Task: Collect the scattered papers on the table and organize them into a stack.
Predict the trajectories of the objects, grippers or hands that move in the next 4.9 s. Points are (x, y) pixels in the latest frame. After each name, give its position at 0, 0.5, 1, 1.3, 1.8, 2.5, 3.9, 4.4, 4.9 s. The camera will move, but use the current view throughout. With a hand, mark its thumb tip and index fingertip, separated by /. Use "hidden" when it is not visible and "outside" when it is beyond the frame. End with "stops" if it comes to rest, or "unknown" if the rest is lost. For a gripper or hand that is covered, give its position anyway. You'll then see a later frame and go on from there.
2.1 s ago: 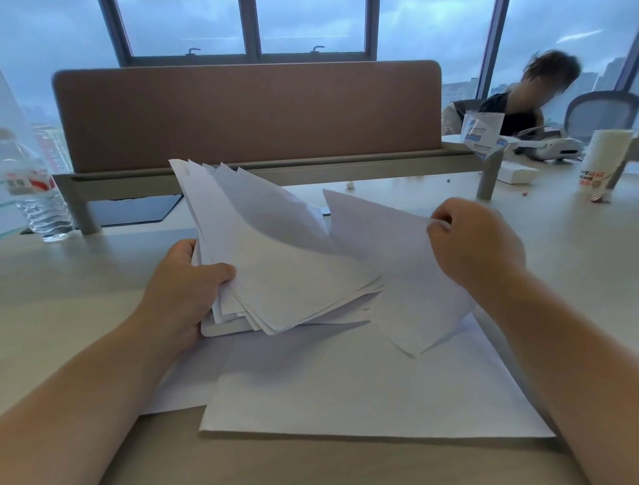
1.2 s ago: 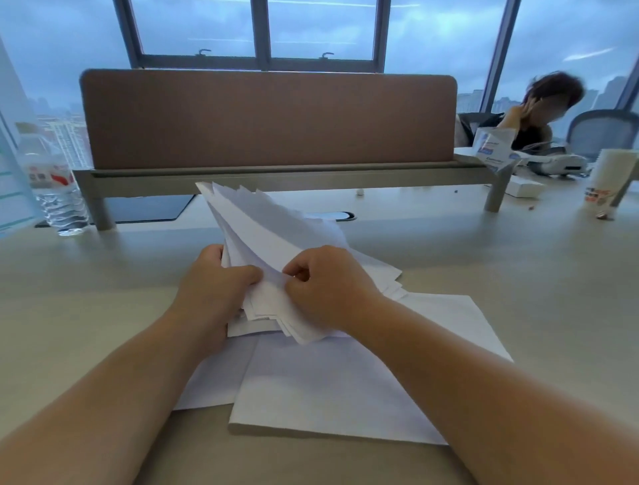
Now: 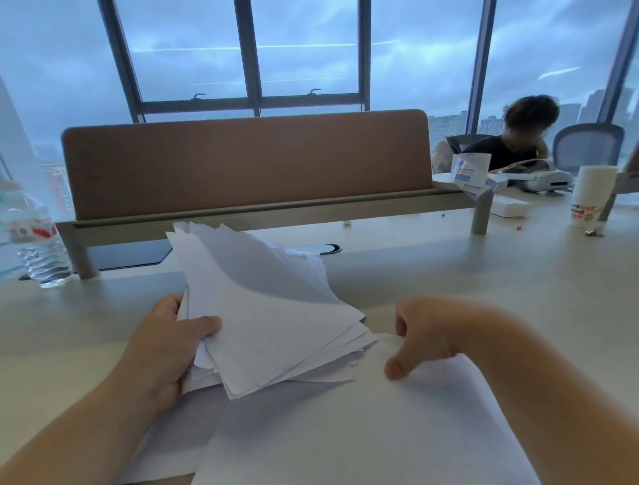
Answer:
stack of white papers: (270, 310) (268, 309) (264, 311) (265, 310) (271, 327) (265, 340) (223, 286) (237, 294) (243, 303)
white paper sheet: (364, 415) (377, 404) (430, 311) (421, 276) (290, 283) (278, 313) hidden hidden hidden
thin bunch of white sheets: (180, 435) (180, 435) (180, 435) (180, 435) (180, 435) (180, 435) (356, 332) (371, 334) (374, 325)
left hand: (220, 326)/(211, 307) (216, 322)/(210, 306) (212, 322)/(206, 305) (214, 322)/(208, 307) (224, 326)/(217, 309) (241, 325)/(229, 316) (189, 305)/(187, 300) (197, 313)/(190, 297) (199, 324)/(194, 305)
right hand: (387, 378)/(405, 343) (419, 344)/(424, 338) (478, 257)/(477, 261) (487, 217)/(486, 206) (349, 270)/(335, 263) (285, 322)/(264, 331) (357, 329)/(395, 310) (376, 337)/(411, 317) (411, 296)/(414, 297)

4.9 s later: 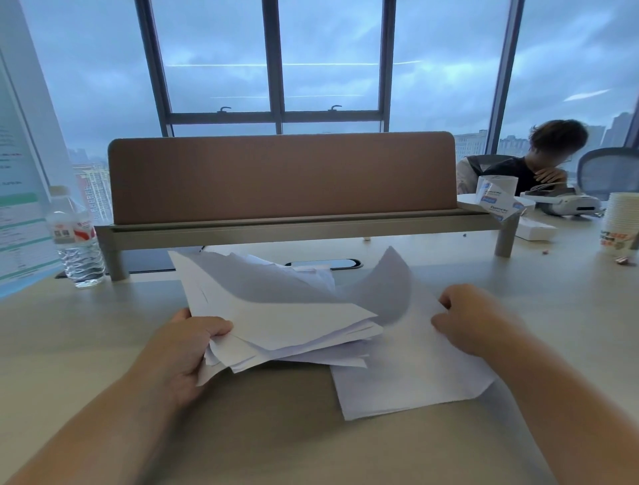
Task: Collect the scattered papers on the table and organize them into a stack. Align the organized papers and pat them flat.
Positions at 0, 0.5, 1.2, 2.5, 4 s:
stack of white papers: (272, 315) (270, 339) (298, 356) (316, 360) (344, 232)
thin bunch of white sheets: (399, 345) (427, 285) (401, 268) hidden hidden
left hand: (229, 333)/(225, 314) (208, 352)/(213, 331) (246, 360)/(249, 332) (279, 324)/(271, 340) (291, 207)/(277, 207)
right hand: (438, 318)/(441, 319) (486, 285)/(483, 299) (455, 278)/(448, 299) (362, 329)/(374, 313) (409, 254)/(416, 229)

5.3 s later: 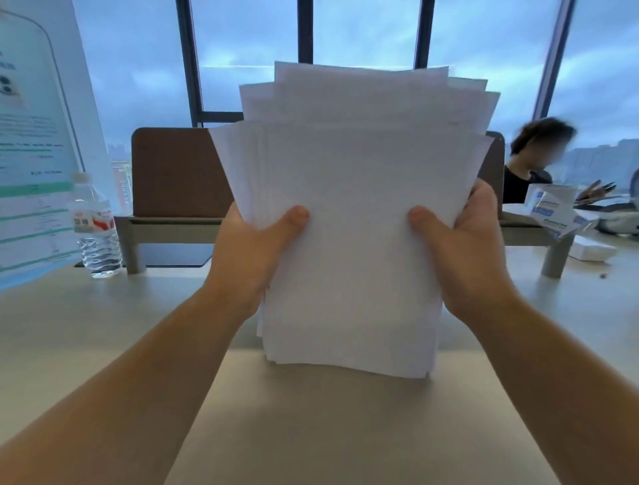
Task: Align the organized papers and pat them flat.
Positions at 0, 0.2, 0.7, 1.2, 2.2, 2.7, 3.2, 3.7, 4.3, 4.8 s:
stack of white papers: (354, 225) (350, 231) (352, 237) (349, 248) (354, 210) (357, 224) (347, 255) (322, 231) (351, 263) (341, 288)
left hand: (307, 207)/(281, 193) (307, 209)/(282, 204) (307, 183)/(288, 178) (288, 178)/(281, 185) (280, 173)/(281, 173) (276, 184)/(289, 196) (294, 192)/(289, 193) (264, 213)/(260, 222) (273, 234)/(277, 227) (259, 225)/(261, 227)
right hand: (413, 208)/(447, 182) (407, 217)/(427, 205) (406, 216)/(435, 193) (409, 220)/(432, 198) (426, 197)/(434, 188) (430, 197)/(440, 179) (413, 226)/(416, 211) (401, 260)/(395, 253) (435, 264)/(439, 246) (423, 268)/(439, 250)

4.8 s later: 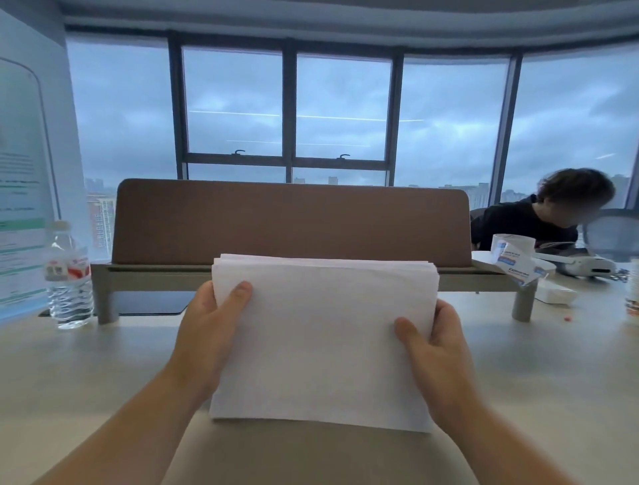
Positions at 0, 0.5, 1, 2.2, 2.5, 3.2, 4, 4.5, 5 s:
stack of white papers: (323, 343) (337, 337) (337, 339) (336, 341) (337, 328) (312, 285) (339, 314) stops
left hand: (243, 281)/(245, 282) (262, 291)/(259, 286) (262, 295)/(260, 285) (262, 306)/(265, 296) (257, 292)/(260, 283) (251, 304)/(252, 296) (276, 296)/(289, 284) (280, 286)/(283, 281) (283, 282)/(284, 275)
right hand: (401, 321)/(415, 304) (412, 316)/(423, 306) (416, 316)/(427, 303) (412, 332)/(420, 321) (416, 320)/(422, 314) (387, 312)/(384, 312) (400, 310)/(396, 300) (407, 306)/(398, 305) (403, 315)/(397, 310)

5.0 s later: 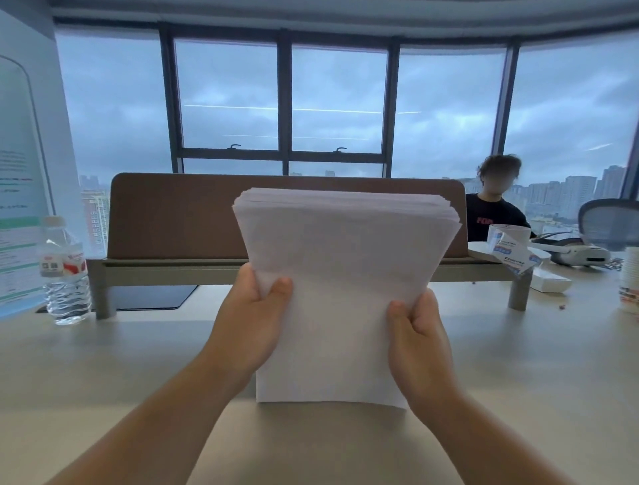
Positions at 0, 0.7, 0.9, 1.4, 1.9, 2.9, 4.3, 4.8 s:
stack of white papers: (337, 302) (332, 308) (291, 299) (335, 304) (321, 301) (323, 316) (321, 318) (324, 300)
left hand: (280, 273)/(281, 266) (271, 273)/(278, 265) (242, 281)/(241, 281) (240, 293)/(242, 280) (234, 269)/(243, 263) (242, 309)/(253, 293) (235, 296)/(248, 304) (280, 318)/(284, 303)
right hand: (400, 304)/(394, 300) (384, 309)/(378, 303) (376, 321)/(382, 310) (405, 325)/(402, 318) (403, 313)/(399, 304) (399, 333)/(398, 327) (400, 330)/(401, 308) (376, 317)/(361, 315)

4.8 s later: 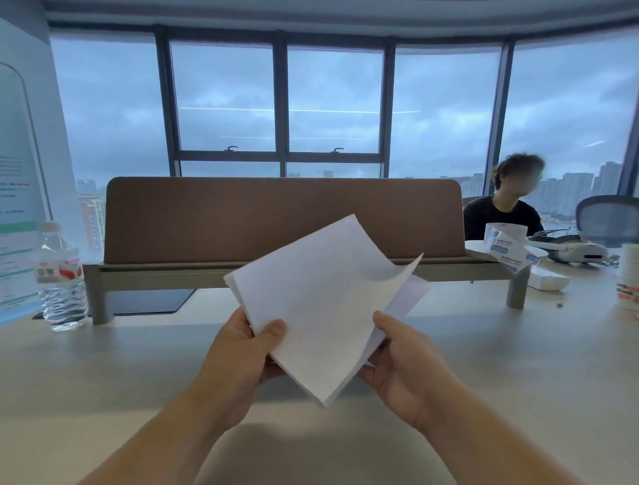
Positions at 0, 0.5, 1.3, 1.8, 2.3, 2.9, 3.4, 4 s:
stack of white papers: (321, 302) (342, 325) (335, 297) (330, 300) (288, 299) (320, 306) (322, 301) (322, 318)
left hand: (277, 321)/(281, 306) (248, 316)/(277, 310) (278, 287)/(286, 281) (278, 288)/(288, 292) (246, 282)/(257, 293) (229, 287)/(246, 280) (251, 288)/(255, 287) (268, 305)/(262, 295)
right hand: (374, 318)/(359, 316) (388, 329)/(382, 308) (397, 300)/(388, 305) (394, 309)/(384, 311) (386, 317)/(387, 315) (388, 343)/(381, 326) (404, 323)/(397, 318) (403, 315)/(402, 309)

